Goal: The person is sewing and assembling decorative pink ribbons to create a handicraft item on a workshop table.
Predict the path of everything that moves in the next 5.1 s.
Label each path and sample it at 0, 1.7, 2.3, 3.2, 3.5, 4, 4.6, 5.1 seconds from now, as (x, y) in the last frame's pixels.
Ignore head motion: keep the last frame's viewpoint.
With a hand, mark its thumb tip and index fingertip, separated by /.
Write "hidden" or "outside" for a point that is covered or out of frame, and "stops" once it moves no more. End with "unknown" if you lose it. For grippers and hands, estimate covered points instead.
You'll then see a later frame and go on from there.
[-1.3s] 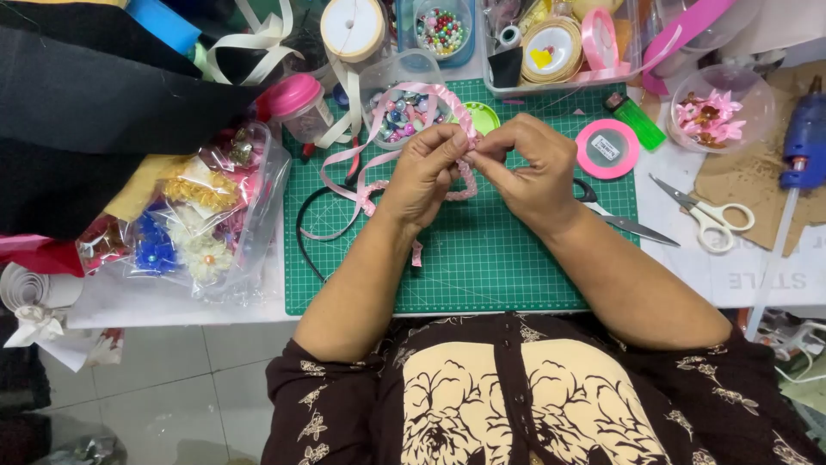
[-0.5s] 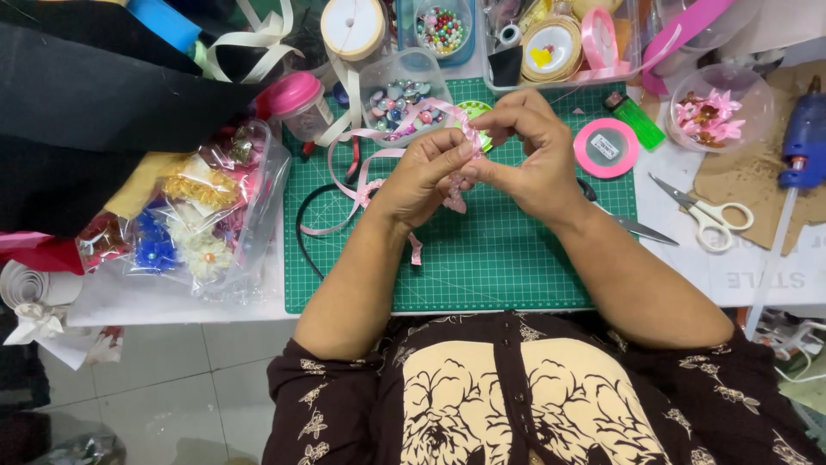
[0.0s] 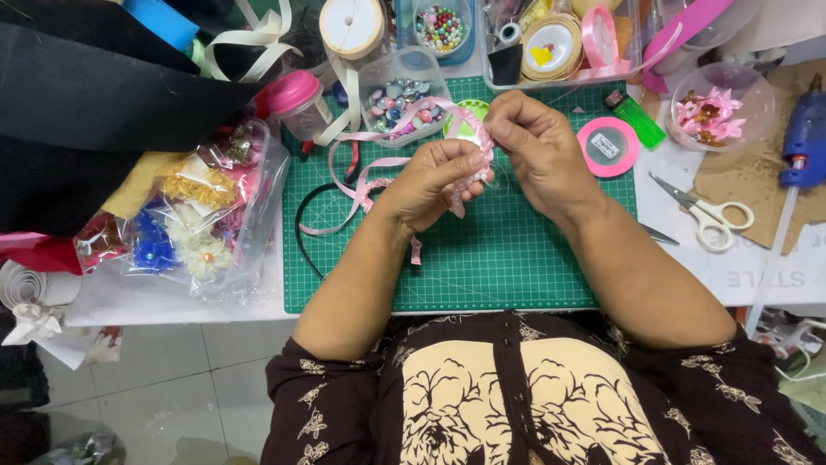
pink braided ribbon: (484, 150) (461, 141) (459, 154) (467, 161) (469, 156) (464, 154) (468, 159) (471, 164)
sewing needle with thread: (487, 127) (678, 56) (479, 157) (503, 134) (504, 134) (485, 144) (484, 159) (484, 161)
left hand: (484, 153)/(484, 163) (458, 140)/(459, 141) (460, 136)/(463, 121) (476, 160)/(482, 141) (470, 150)/(473, 128) (461, 153)/(461, 141) (465, 163)/(471, 144) (467, 166)/(474, 145)
right hand: (496, 118)/(495, 128) (699, 32)/(707, 13) (489, 160)/(483, 154) (508, 127)/(508, 125) (509, 127)/(510, 124) (514, 134)/(492, 140) (497, 151)/(491, 159) (500, 148)/(494, 160)

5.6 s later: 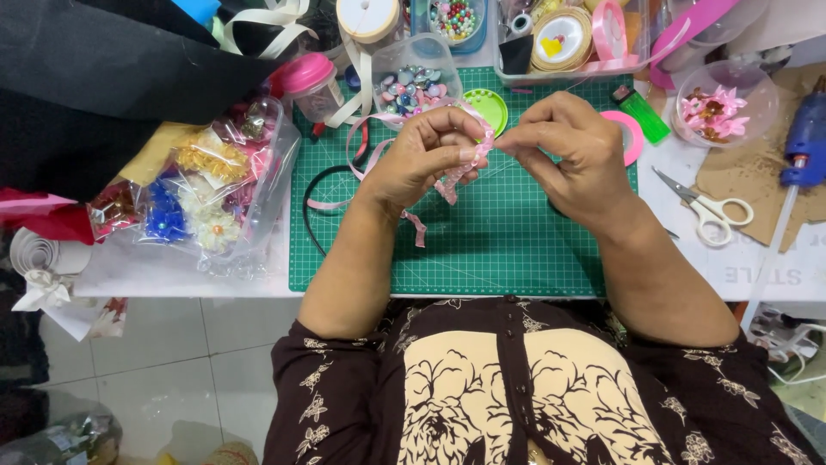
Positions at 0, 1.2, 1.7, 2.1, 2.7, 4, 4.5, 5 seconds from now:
pink braided ribbon: (480, 151) (484, 161) (484, 162) (484, 161) (475, 156) (398, 106) (406, 112) (415, 114)
sewing needle with thread: (492, 145) (496, 155) (493, 156) (490, 156) (480, 156) hidden hidden (746, 67)
left hand: (476, 152)/(484, 133) (484, 161)/(491, 148) (486, 161)/(494, 146) (485, 161)/(494, 140) (483, 152)/(492, 120) (380, 76)/(351, 43) (391, 79)/(374, 43) (405, 83)/(394, 48)
right hand: (507, 131)/(500, 144) (509, 144)/(497, 152) (504, 149)/(496, 154) (499, 139)/(494, 157) (486, 159)/(478, 157) unknown

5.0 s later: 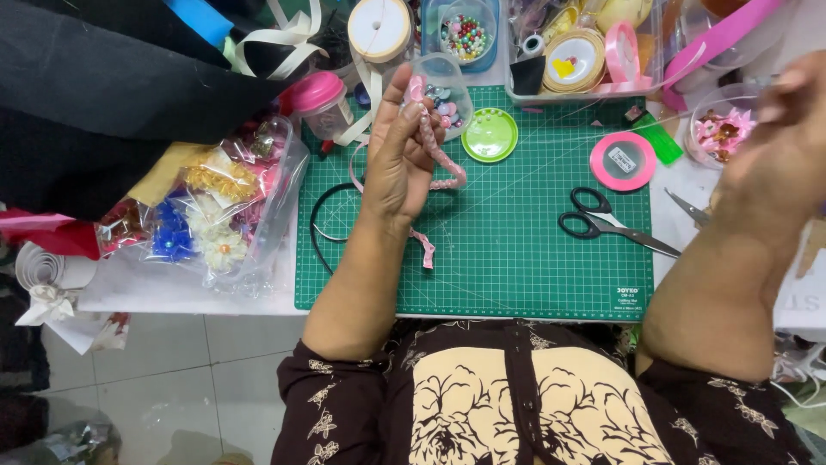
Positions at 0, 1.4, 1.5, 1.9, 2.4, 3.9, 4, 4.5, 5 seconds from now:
pink braided ribbon: (427, 134) (483, 159) (483, 158) (482, 158) (483, 158) (487, 150) (488, 150) (489, 149) (495, 142)
sewing needle with thread: (767, 93) (499, 154) (499, 154) (498, 153) (498, 153) (494, 160) (494, 160) (496, 159) (502, 154)
left hand: (419, 105)/(407, 69) (486, 140)/(483, 101) (487, 140)/(483, 100) (485, 139)/(480, 98) (484, 138)/(480, 98) (490, 142)/(475, 93) stops
right hand: (813, 67)/(792, 86) (507, 156)/(502, 145) (508, 155)/(503, 146) (505, 155)/(501, 142) (506, 155)/(501, 145) (498, 162)/(500, 159) (499, 161)/(500, 159) (496, 160)/(501, 160) (506, 152)/(511, 140)

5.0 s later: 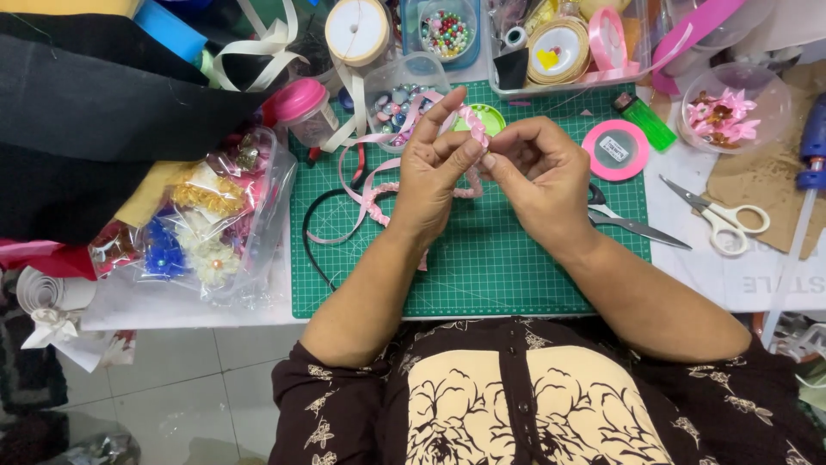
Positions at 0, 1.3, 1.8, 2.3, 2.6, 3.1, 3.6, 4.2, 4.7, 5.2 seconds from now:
pink braided ribbon: (479, 139) (472, 165) (462, 160) (467, 164) (468, 162) (466, 162) (467, 161) (467, 163) (474, 158) (480, 143)
sewing needle with thread: (485, 152) (791, 31) (741, 41) (690, 51) (486, 157) (480, 159) (480, 162) (478, 162) (485, 156) (489, 150)
left hand: (478, 144)/(456, 92) (479, 157)/(480, 98) (469, 157)/(474, 97) (471, 155)/(473, 97) (473, 152)/(470, 94) (469, 150)/(464, 90) (471, 150)/(465, 90) (470, 151)/(466, 91) (477, 152)/(461, 88) (485, 150)/(433, 81)
right hand: (490, 150)/(494, 138) (811, 19)/(802, 33) unknown

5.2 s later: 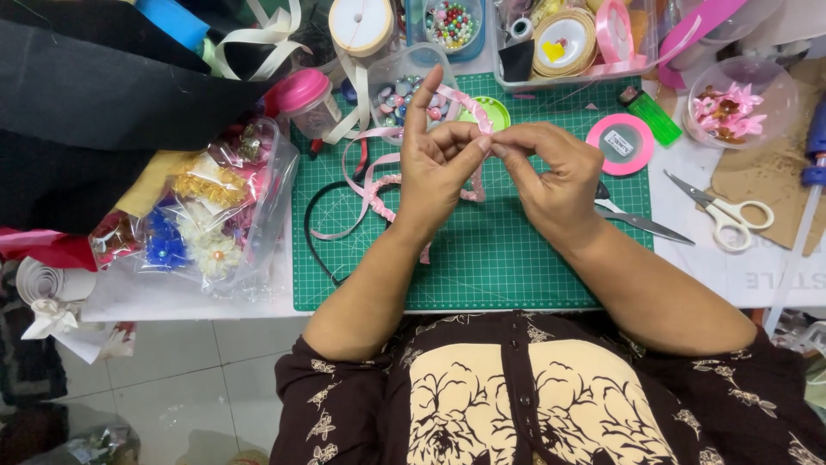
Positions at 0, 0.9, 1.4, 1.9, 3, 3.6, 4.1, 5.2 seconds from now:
pink braided ribbon: (483, 134) (473, 140) (434, 137) (450, 140) (470, 151) (472, 151) (482, 145) (421, 133)
sewing needle with thread: (492, 141) (553, 128) (594, 110) (636, 91) (484, 149) (485, 150) (497, 141) hidden
left hand: (488, 141)/(436, 70) (476, 136)/(434, 63) (434, 111)/(369, 52) (453, 123)/(432, 64) (474, 137)/(460, 75) (477, 142)/(468, 79) (487, 140)/(448, 72) (416, 105)/(345, 58)
right hand: (495, 140)/(495, 138) (572, 114)/(567, 120) unknown

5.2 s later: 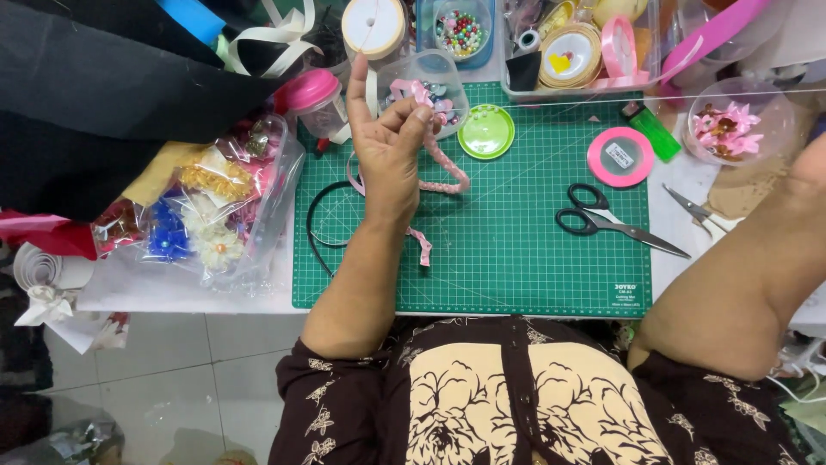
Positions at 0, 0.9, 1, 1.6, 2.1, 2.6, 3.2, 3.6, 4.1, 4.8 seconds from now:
pink braided ribbon: (430, 137) (477, 157) (478, 157) (477, 157) (480, 156) (492, 145) (447, 143) (445, 144) (458, 148) (472, 149)
sewing needle with thread: hidden (494, 152) (495, 152) (493, 152) (497, 153) (497, 153) (423, 271) (479, 189) (505, 148) (499, 157)
left hand: (426, 109)/(359, 61) (481, 139)/(464, 86) (482, 139)/(465, 86) (484, 142)/(468, 85) (486, 143)/(461, 80) (497, 151)/(447, 77) (443, 116)/(402, 65) (441, 118)/(410, 63) (461, 130)/(420, 63) (478, 137)/(428, 65)
right hand: outside/(822, 86) (503, 155)/(496, 149) (503, 156)/(497, 148) (501, 154)/(498, 151) (502, 154)/(505, 149) (501, 148)/(502, 147) (435, 285)/(426, 278) (478, 192)/(476, 190) (506, 156)/(505, 141) (505, 154)/(508, 159)

